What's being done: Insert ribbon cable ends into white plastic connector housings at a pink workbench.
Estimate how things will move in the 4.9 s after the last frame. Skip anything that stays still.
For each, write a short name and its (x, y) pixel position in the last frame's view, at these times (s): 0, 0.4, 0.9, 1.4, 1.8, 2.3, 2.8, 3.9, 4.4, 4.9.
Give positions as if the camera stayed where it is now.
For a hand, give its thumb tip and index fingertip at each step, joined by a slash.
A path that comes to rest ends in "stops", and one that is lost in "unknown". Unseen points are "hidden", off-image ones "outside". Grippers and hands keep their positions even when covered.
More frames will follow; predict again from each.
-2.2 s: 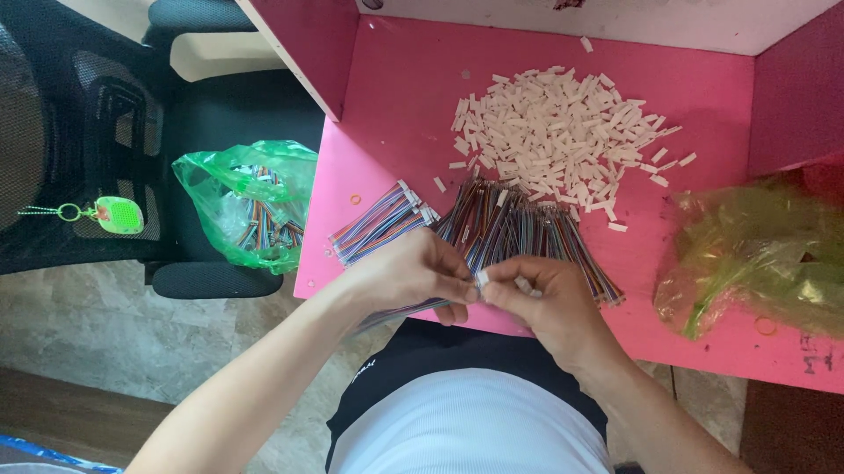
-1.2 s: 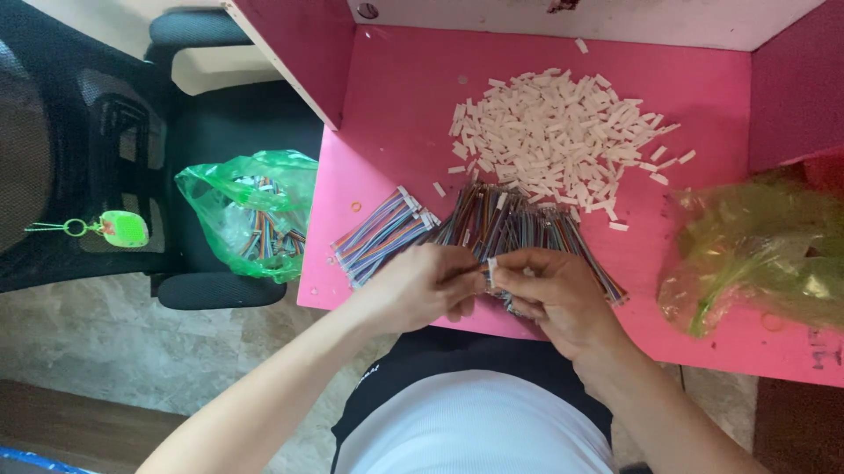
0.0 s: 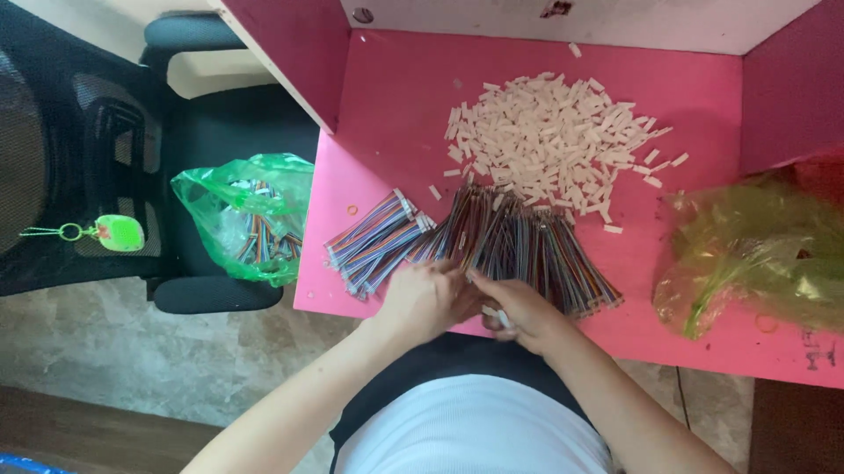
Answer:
multicolored ribbon cable: (472, 250) (454, 251) (436, 271) (448, 320) (449, 324) (433, 317) (414, 318) stops
white connector housing: hidden hidden hidden hidden hidden hidden (495, 268) (484, 268) (490, 288) (492, 290)
left hand: (467, 297)/(455, 290) (465, 296)/(478, 298) (435, 216)/(449, 218) (482, 266)/(490, 276) (484, 273)/(492, 282) (470, 267)/(482, 275) (461, 268)/(473, 274) (474, 279)/(484, 284) (472, 300)/(475, 310) (471, 304)/(475, 315)
right hand: (480, 274)/(482, 300) (466, 307)/(459, 321) (468, 315)/(455, 324) (496, 244)/(483, 254) (498, 244)/(489, 259) (493, 244)/(478, 260) (501, 278)/(482, 255) (500, 277)/(482, 268) (510, 288)/(486, 280) (511, 290)/(488, 278)

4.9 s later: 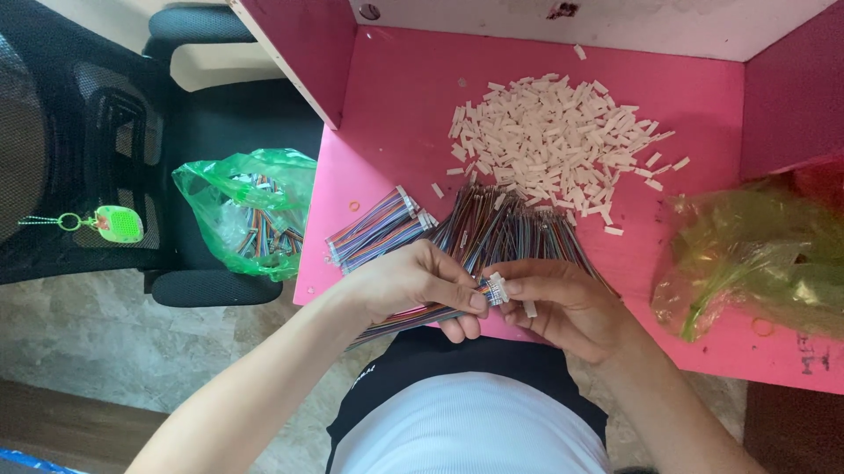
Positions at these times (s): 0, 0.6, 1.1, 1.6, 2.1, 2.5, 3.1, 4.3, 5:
multicolored ribbon cable: (419, 316) (417, 309) (419, 305) (418, 306) (419, 306) (418, 309) (419, 303) (384, 238) (370, 231)
left hand: (478, 300)/(481, 311) (478, 297)/(477, 306) (479, 292)/(479, 300) (477, 293)/(475, 302) (478, 295)/(476, 304) (483, 298)/(477, 307) (482, 291)/(476, 300) (413, 222)/(408, 205) (451, 304)/(452, 292)
right hand: (518, 288)/(495, 275) (511, 288)/(493, 277) (512, 285)/(493, 274) (509, 285)/(494, 274) (509, 285)/(491, 273) (513, 286)/(493, 275) (493, 283)/(488, 278) (551, 228)/(544, 222) (470, 294)/(467, 310)

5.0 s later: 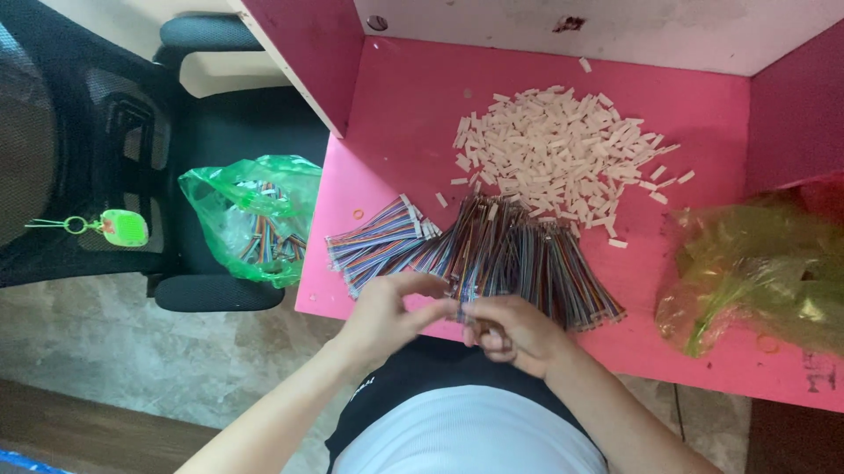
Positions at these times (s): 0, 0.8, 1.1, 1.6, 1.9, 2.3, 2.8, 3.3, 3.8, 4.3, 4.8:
multicolored ribbon cable: (467, 270) (443, 251) (438, 246) (449, 306) (448, 330) (448, 319) (436, 332) (429, 331) (424, 334) (419, 323) (412, 321)
white connector housing: hidden hidden hidden hidden hidden hidden (509, 274) (502, 289) (495, 305) stops
left hand: (455, 314)/(455, 302) (466, 305)/(486, 297) (434, 247)/(452, 244) (458, 244)/(468, 255) (491, 283)/(497, 287) (483, 273)/(492, 282) (478, 293)/(491, 297) (479, 303)/(490, 309) (479, 316)/(484, 325) (479, 313)/(478, 326) (478, 306)/(475, 319)
right hand: (473, 303)/(470, 320) (475, 312)/(482, 334) (467, 310)/(464, 323) (501, 280)/(489, 297) (503, 259)/(485, 269) (513, 252)/(486, 262) (512, 283)/(497, 266) (501, 321)/(474, 289) (513, 295)/(487, 291) stops

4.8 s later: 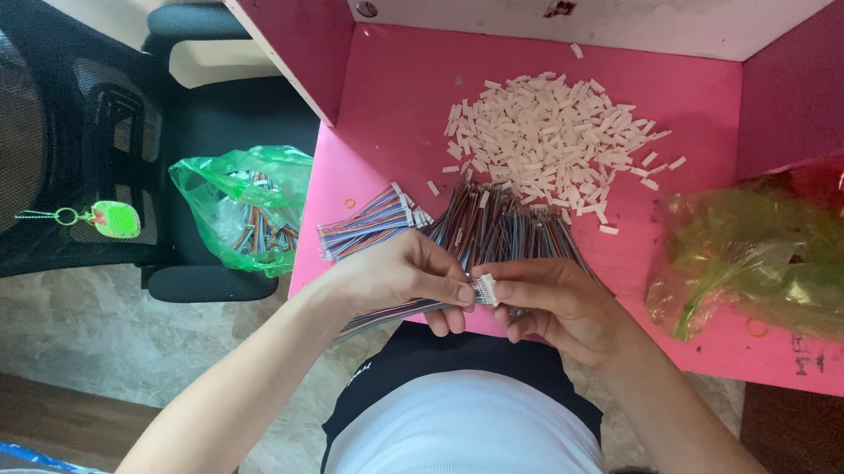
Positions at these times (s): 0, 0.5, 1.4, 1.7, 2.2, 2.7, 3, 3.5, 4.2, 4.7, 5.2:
multicolored ribbon cable: (406, 309) (406, 309) (411, 313) (418, 289) (426, 276) (375, 230) (387, 233) (385, 210) hidden hidden hidden
multicolored ribbon cable: hidden hidden hidden hidden hidden hidden hidden (458, 217) (434, 195) (440, 174) (423, 191)
white connector housing: (489, 288) (487, 289) (482, 289) (487, 269) (483, 266) hidden hidden hidden hidden hidden hidden
handful of white connector housings: hidden hidden hidden hidden hidden hidden hidden (615, 115) (594, 127) (504, 250) (509, 261)
left hand: (471, 294)/(468, 307) (472, 298)/(465, 307) (473, 298)/(465, 316) (472, 284)/(466, 298) (471, 276)/(463, 288) (415, 226)/(413, 218) (420, 223)/(415, 209) (457, 267)/(444, 248) (410, 202)/(412, 195) (435, 231)/(441, 210) (436, 235)/(454, 234)
right hand: (505, 287)/(481, 275) (500, 288)/(482, 278) (488, 297)/(481, 289) (492, 273)/(484, 266) (490, 270)/(482, 261) (589, 171)/(591, 158) (552, 168)/(595, 134) (592, 112)/(606, 101) (609, 101)/(586, 104) (478, 211)/(457, 225) (444, 267)/(452, 285)

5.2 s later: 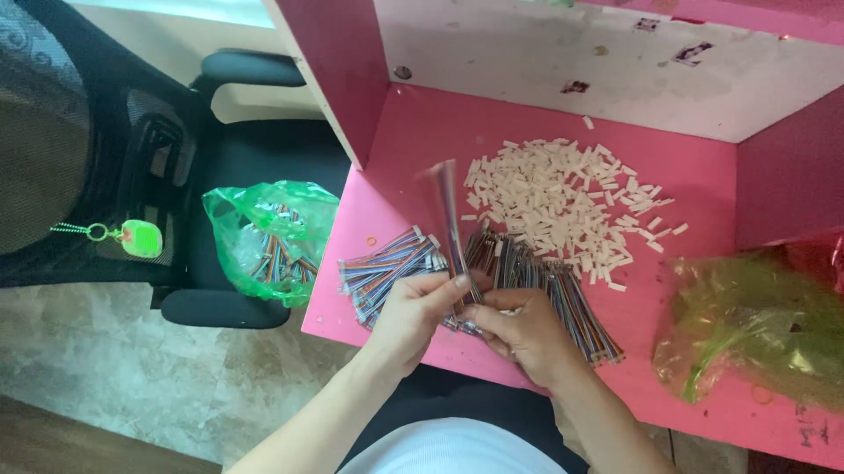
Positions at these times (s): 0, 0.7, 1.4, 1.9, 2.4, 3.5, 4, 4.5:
multicolored ribbon cable: (455, 240) (466, 348) (458, 350) (460, 356) (455, 357) (435, 345) (418, 344) (415, 341)
handful of white connector housings: (533, 311) (542, 328) (537, 326) (536, 327) (532, 332) (523, 340) (536, 343) (541, 341)
left hand: (467, 282)/(482, 281) (488, 305)/(496, 310) (496, 312)/(503, 319) (498, 318)/(506, 322) (492, 319)/(503, 322) (483, 318)/(494, 325) (480, 329)/(478, 344) (482, 329)/(476, 344)
right hand: (470, 313)/(477, 330) (518, 278)/(508, 307) (499, 275)/(494, 298) (508, 279)/(506, 300) (509, 281)/(504, 307) (508, 312)/(477, 296) (514, 316)/(492, 309) (513, 314)/(494, 307)

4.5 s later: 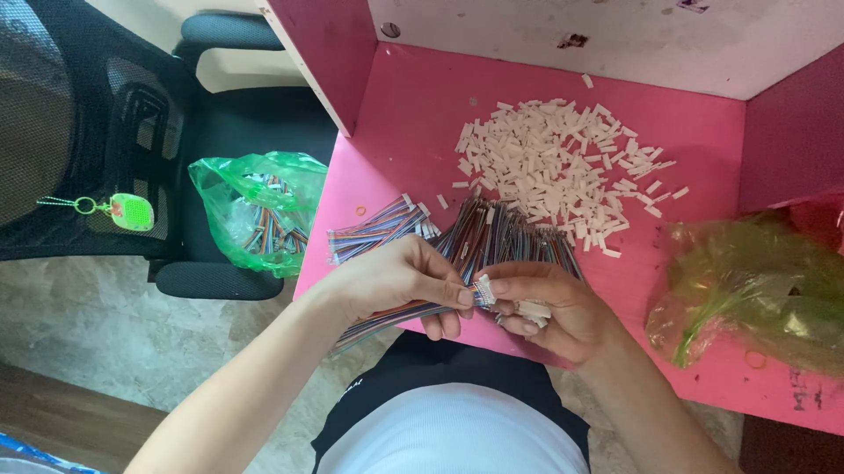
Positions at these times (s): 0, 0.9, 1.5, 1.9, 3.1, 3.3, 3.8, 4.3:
multicolored ribbon cable: (406, 313) (404, 313) (409, 308) (423, 282) (378, 240) hidden hidden hidden
multicolored ribbon cable: hidden hidden hidden hidden (479, 253) (477, 258) (463, 249) (443, 308)
handful of white connector housings: (533, 312) (531, 285) (523, 291) (527, 278) (538, 311) (509, 322) (499, 344) (530, 307)
left hand: (470, 299)/(465, 315) (473, 300)/(465, 311) (468, 294)/(460, 312) (481, 288)/(470, 304) (452, 292)/(463, 277) (460, 284)/(467, 270) (462, 295)/(477, 297) (476, 267)/(483, 272)
right hand: (505, 285)/(486, 278) (496, 288)/(485, 280) (485, 292)/(479, 285) (491, 277)/(484, 269) (516, 270)/(500, 284) (493, 279)/(476, 300) (465, 313)/(466, 327) (501, 264)/(500, 292)

